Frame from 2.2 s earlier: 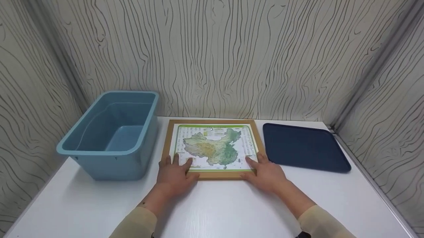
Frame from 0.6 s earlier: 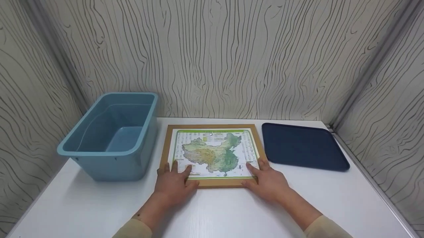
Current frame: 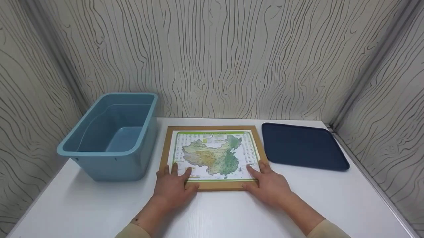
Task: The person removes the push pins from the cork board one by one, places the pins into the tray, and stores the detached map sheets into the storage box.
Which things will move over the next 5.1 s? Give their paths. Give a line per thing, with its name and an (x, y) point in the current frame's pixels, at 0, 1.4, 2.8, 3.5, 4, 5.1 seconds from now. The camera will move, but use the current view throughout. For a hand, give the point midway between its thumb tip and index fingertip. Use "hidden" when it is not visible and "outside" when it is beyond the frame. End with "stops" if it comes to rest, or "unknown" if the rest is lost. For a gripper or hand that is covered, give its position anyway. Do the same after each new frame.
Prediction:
left hand: (200, 181) (200, 181) (200, 182) (202, 171) (209, 157) unknown

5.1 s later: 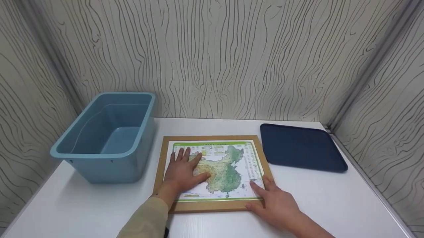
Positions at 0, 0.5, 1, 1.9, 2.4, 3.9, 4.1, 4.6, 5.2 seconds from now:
right hand: (253, 198) (253, 182) (240, 161) (225, 142) (221, 139) (216, 149) (216, 150) stops

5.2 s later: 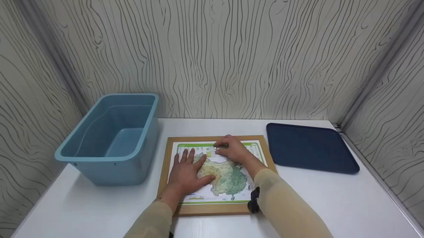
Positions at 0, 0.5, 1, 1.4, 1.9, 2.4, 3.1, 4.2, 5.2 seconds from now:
small push pin: (216, 147) (216, 147) (216, 148) (216, 148) (216, 149) (216, 149) (216, 147) (223, 144) (242, 140)
right hand: (220, 154) (220, 155) (220, 155) (220, 155) (221, 156) (221, 156) (221, 154) (228, 151) (247, 147)

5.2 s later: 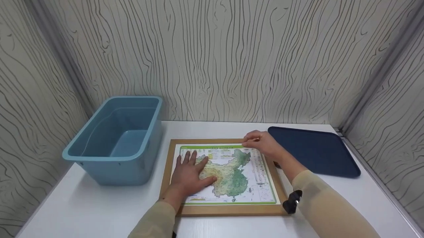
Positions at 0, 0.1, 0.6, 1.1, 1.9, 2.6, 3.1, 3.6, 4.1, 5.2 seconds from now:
small push pin: (243, 142) (245, 142) (251, 141) (261, 140) (279, 142) (288, 149) (287, 153) (287, 156) stops
right hand: (248, 150) (250, 150) (257, 148) (266, 147) (284, 148) (293, 154) (292, 157) (291, 159) stops

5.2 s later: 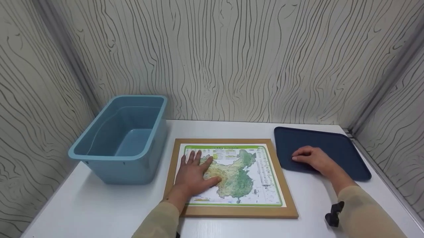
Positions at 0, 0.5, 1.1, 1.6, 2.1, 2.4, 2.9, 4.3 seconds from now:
right hand: (297, 162) (297, 161) (297, 154) (286, 148) (270, 147) (265, 148) (262, 150) (261, 152)

